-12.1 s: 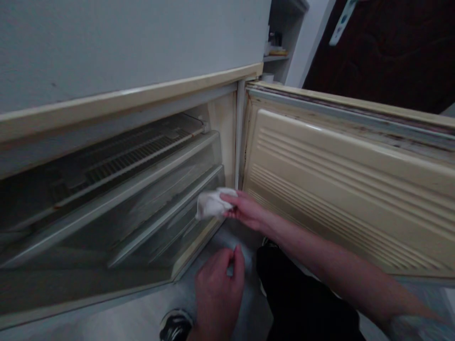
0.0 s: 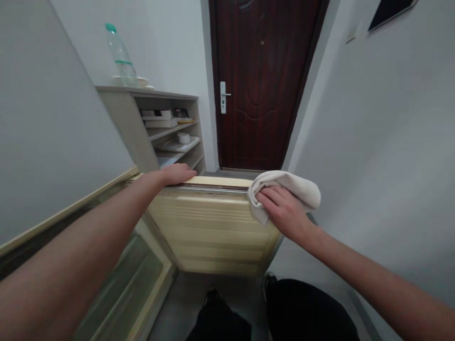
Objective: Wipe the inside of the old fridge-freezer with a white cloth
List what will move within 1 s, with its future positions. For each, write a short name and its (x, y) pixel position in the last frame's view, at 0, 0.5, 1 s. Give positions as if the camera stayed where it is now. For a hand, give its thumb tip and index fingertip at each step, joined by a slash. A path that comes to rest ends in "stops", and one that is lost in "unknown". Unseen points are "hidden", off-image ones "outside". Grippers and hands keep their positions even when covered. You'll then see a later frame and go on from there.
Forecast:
white cloth: (283, 190) (189, 194) (186, 197)
right hand: (259, 201)/(250, 194) (180, 193)/(165, 210) (168, 202)/(158, 200)

